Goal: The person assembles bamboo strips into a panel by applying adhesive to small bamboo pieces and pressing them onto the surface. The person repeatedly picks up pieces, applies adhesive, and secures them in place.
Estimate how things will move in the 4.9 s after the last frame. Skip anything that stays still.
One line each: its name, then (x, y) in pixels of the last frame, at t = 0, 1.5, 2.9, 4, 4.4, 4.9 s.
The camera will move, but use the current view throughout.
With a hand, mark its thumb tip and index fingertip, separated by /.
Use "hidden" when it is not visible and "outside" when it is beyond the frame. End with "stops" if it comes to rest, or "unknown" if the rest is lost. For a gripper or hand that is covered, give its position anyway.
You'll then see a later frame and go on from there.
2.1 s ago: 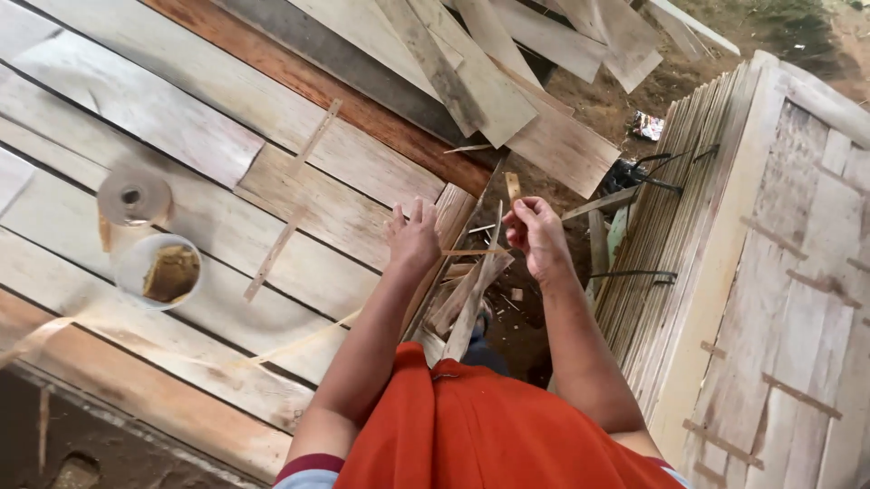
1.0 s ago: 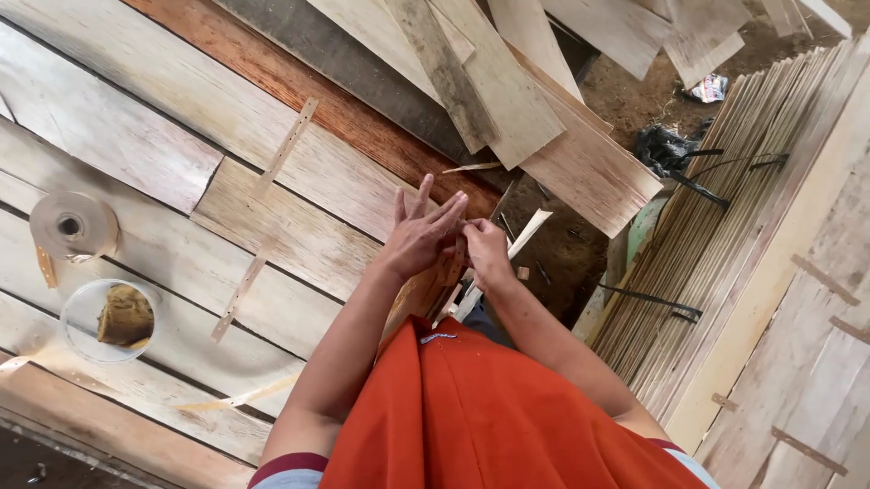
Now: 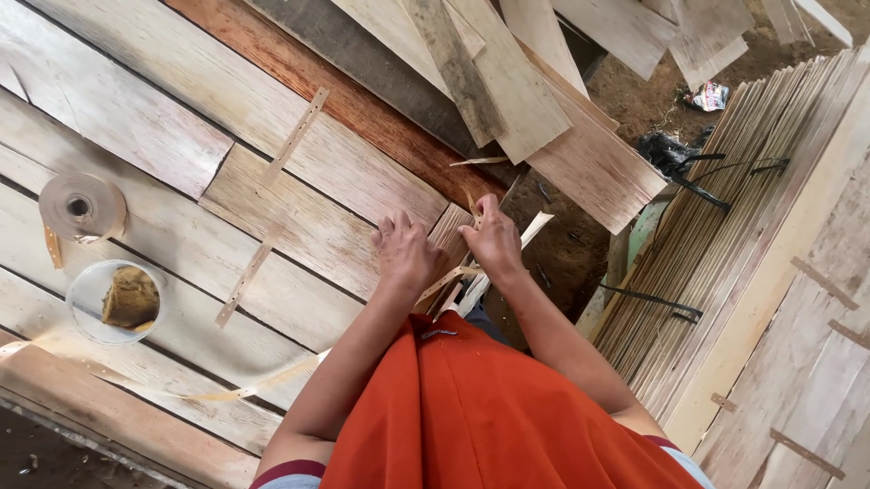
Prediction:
long perforated brown paper tape strip: (279, 378) (266, 387) (256, 385) (242, 381) stops
left hand: (439, 255)/(419, 246) (460, 247)/(460, 194) (468, 247)/(475, 205) (449, 246)/(480, 212) (438, 250)/(477, 217) (444, 250)/(473, 191)
right hand: (459, 231)/(476, 214) (470, 211)/(467, 215) (462, 232)/(472, 223) (445, 237)/(448, 231) (485, 209)/(499, 196) (477, 214)/(491, 191)

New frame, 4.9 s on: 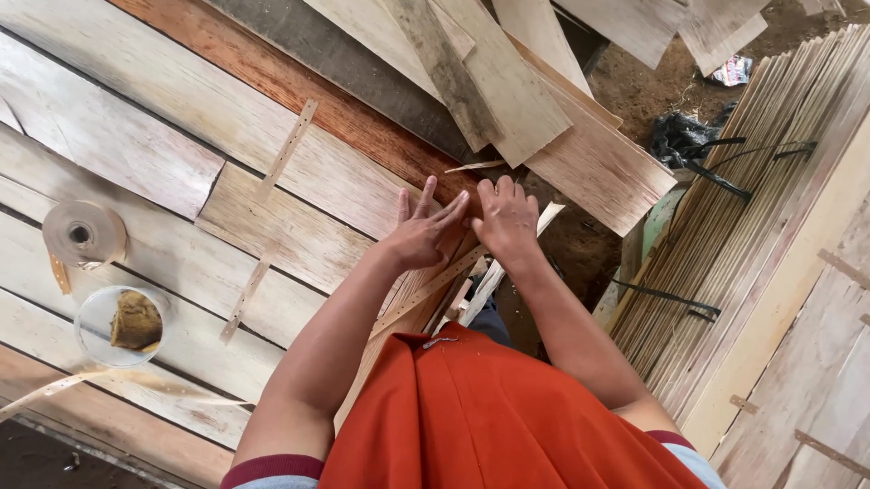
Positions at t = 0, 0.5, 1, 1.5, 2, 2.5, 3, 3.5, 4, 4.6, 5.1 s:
long perforated brown paper tape strip: (238, 403) (241, 402) (245, 405) (272, 411) (262, 415) (260, 414) (269, 402) (272, 398) (271, 397) (263, 396) (280, 382)
left hand: (440, 260)/(468, 199) (443, 260)/(466, 193) (442, 259)/(463, 189) (506, 242)/(502, 204) (456, 245)/(452, 245) (471, 257)/(471, 253) (448, 243)/(443, 255) (447, 236)/(436, 246) (448, 238)/(438, 247) (442, 241)/(434, 247) (447, 256)/(445, 251)
right hand: (474, 221)/(487, 198) (478, 213)/(486, 191) (469, 205)/(481, 198) (534, 177)/(531, 157) (495, 209)/(500, 182) (501, 197)/(482, 206) (476, 222)/(484, 201) (476, 218)/(488, 200) (494, 196)/(502, 188) (425, 171)/(434, 152) (422, 167)/(432, 146)

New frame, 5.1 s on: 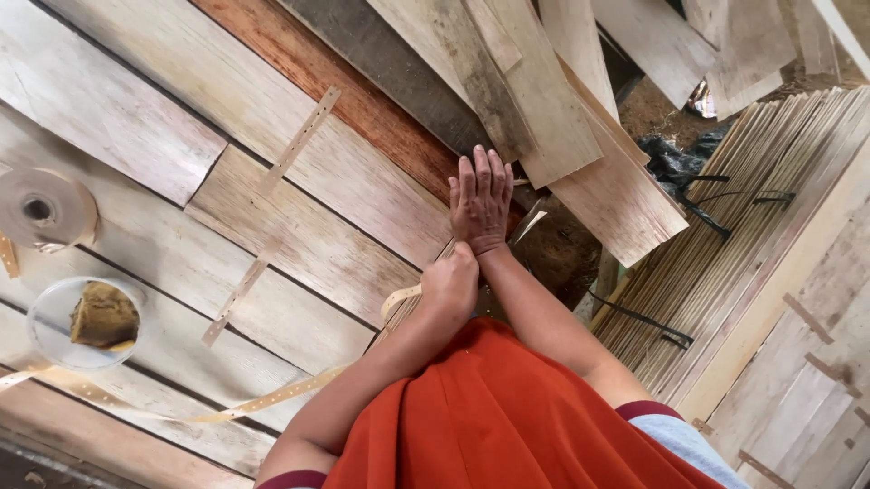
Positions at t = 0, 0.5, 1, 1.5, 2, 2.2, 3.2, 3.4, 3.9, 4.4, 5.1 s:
long perforated brown paper tape strip: (279, 395) (273, 406) (281, 402) (273, 403) (268, 402) (270, 403) (298, 433) (308, 476) outside outside outside
left hand: (461, 272)/(459, 266) (468, 280)/(464, 279) (478, 273)/(477, 265) (473, 279)/(466, 275) (463, 279)/(462, 279) (462, 284)/(460, 284) (484, 335)/(492, 328) (485, 344)/(488, 332) (370, 411)/(381, 381) (251, 427)/(277, 401) outside
right hand: (449, 178)/(464, 158) (469, 180)/(472, 164) (499, 242)/(516, 219) (456, 186)/(455, 174) (450, 182)/(444, 167) (438, 191)/(438, 172) (509, 245)/(529, 232) (510, 235)/(527, 223) (382, 397)/(373, 395) outside (203, 473)/(212, 443)

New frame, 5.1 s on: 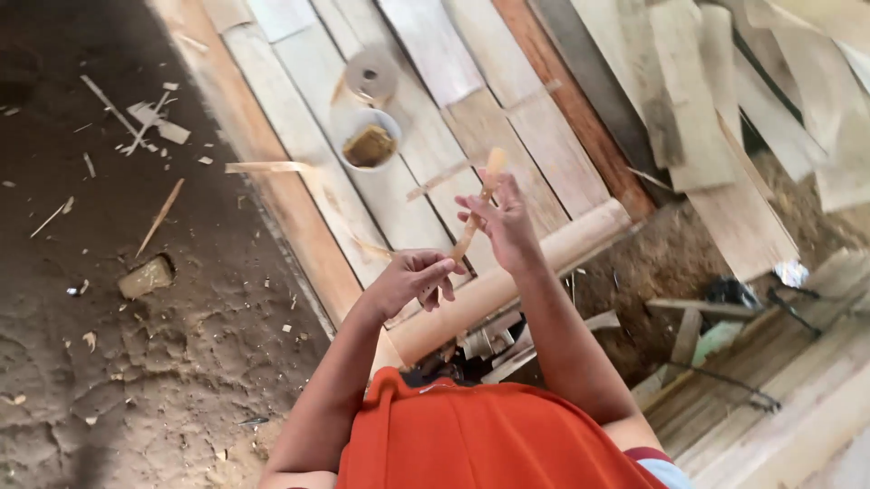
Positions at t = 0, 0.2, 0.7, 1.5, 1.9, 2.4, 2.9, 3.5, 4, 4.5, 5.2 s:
long perforated brown paper tape strip: (381, 253) (347, 238) (354, 274) (371, 243) (399, 218) (402, 209) (387, 201) (383, 205) (376, 216) (417, 276) (439, 311)
clear plastic cup with yellow sponge: (368, 140) (368, 140) (393, 178) (420, 218) stops
left hand: (453, 263)/(460, 271) (405, 240)/(415, 242) (374, 221)/(384, 231) (366, 248)/(367, 262) (404, 227)/(406, 242) (396, 213)/(400, 226) (342, 144)/(362, 185) (352, 185)/(357, 214) (352, 228)/(351, 252) (411, 294)/(409, 300) (418, 327)/(408, 307)
right hand: (469, 194)/(482, 179) (400, 165)/(419, 154) (419, 181)/(433, 165) (567, 141)/(571, 150) (415, 255)/(400, 212) (406, 260)/(404, 209) (411, 261)/(407, 209) (408, 232)/(407, 209) (450, 191)/(452, 187) (594, 205)/(593, 203) (621, 197)/(623, 195)

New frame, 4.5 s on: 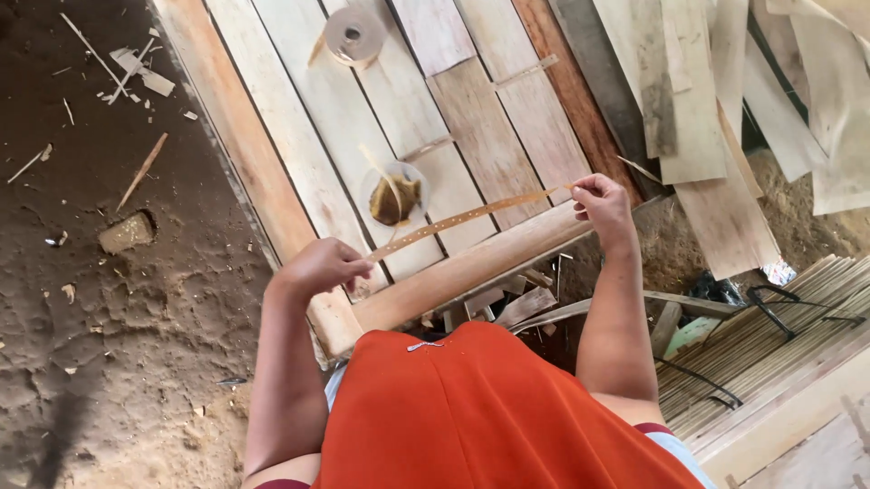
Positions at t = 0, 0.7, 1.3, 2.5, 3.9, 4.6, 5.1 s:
long perforated brown paper tape strip: (381, 253) (405, 290) (487, 228) (521, 214) stops
left hand: (370, 271)/(369, 278) (383, 305)/(376, 283) (522, 226)/(520, 223) (518, 220)/(515, 213) stops
right hand: (574, 191)/(573, 189) (604, 184)/(606, 182) (622, 171)/(622, 170) (601, 173)/(613, 177) (600, 173)/(625, 172) (611, 164)/(625, 171) (571, 142)/(574, 132)

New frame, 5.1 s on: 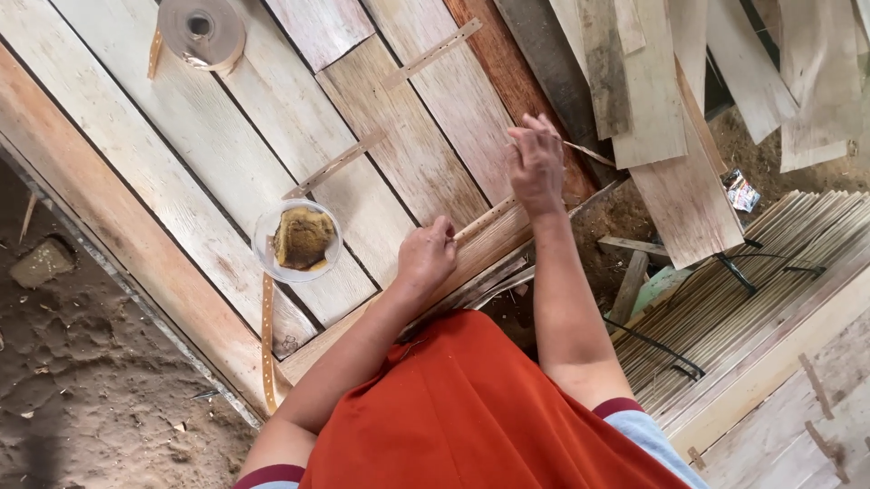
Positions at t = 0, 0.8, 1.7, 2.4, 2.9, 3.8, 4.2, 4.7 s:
long perforated brown paper tape strip: (459, 238) (458, 235) (442, 253) (413, 271) (404, 278) (369, 299) (360, 304) (342, 312)
left hand: (455, 245)/(449, 238) (456, 244)/(448, 234) (441, 263)/(425, 253) (412, 275)/(405, 269) (400, 282)/(391, 275) (363, 303)/(359, 301) (355, 308)/(352, 304) (341, 317)/(340, 315)
right hand: (505, 146)/(508, 134) (482, 154)/(495, 124) (461, 167)/(478, 137) (438, 187)/(453, 156) (418, 200)/(434, 170) (392, 216)/(411, 188) (369, 231)/(386, 203) (355, 240)/(373, 212)

